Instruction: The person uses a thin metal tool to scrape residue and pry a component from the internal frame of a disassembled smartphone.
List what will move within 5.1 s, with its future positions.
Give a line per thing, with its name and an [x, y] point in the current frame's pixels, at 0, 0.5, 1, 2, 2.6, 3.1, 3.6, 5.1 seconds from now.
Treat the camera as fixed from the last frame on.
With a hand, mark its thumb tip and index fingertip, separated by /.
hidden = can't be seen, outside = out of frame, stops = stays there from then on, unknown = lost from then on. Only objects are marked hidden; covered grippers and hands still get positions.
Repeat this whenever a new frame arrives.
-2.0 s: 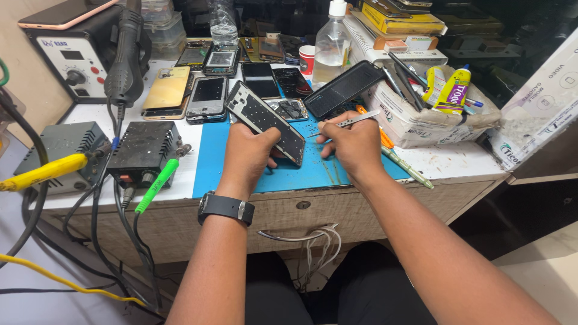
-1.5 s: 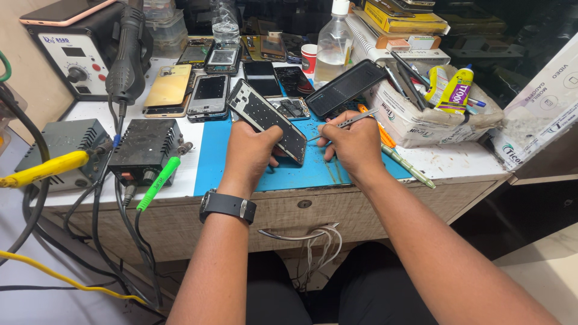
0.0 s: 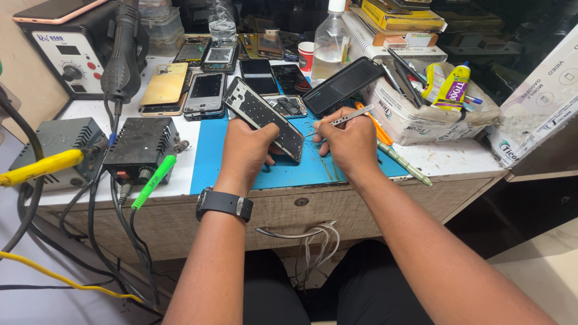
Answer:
thin metal tweezers: [341, 120] [341, 122] [342, 120] [341, 122] [348, 123] [344, 124] [346, 138] [338, 143]
left hand: [276, 127]/[281, 127] [276, 127]/[281, 128] [275, 128]/[280, 128] [276, 127]/[280, 128] [274, 127]/[279, 128] [273, 125]/[282, 124] [272, 125]/[276, 120] [267, 120]/[275, 112]
right hand: [316, 125]/[322, 125] [316, 126]/[323, 126] [316, 125]/[321, 125] [316, 126]/[322, 127] [321, 125]/[327, 127] [320, 126]/[322, 119] [322, 143]/[329, 145] [313, 148]/[315, 144]

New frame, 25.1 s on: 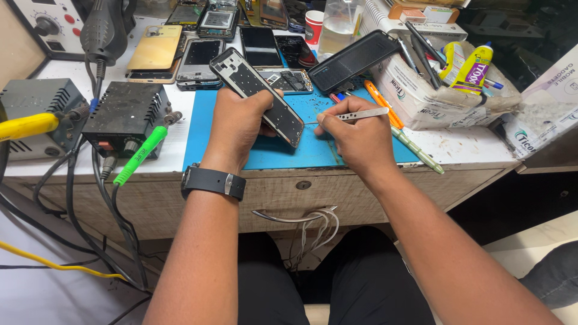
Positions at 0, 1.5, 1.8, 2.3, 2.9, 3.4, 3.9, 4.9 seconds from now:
thin metal tweezers: [348, 117] [352, 118] [348, 119] [339, 131] [346, 121] [351, 119] [346, 119] [344, 123]
right hand: [319, 118]/[326, 120] [322, 119]/[329, 121] [320, 119]/[325, 121] [313, 130]/[316, 126] [319, 122]/[321, 119] stops

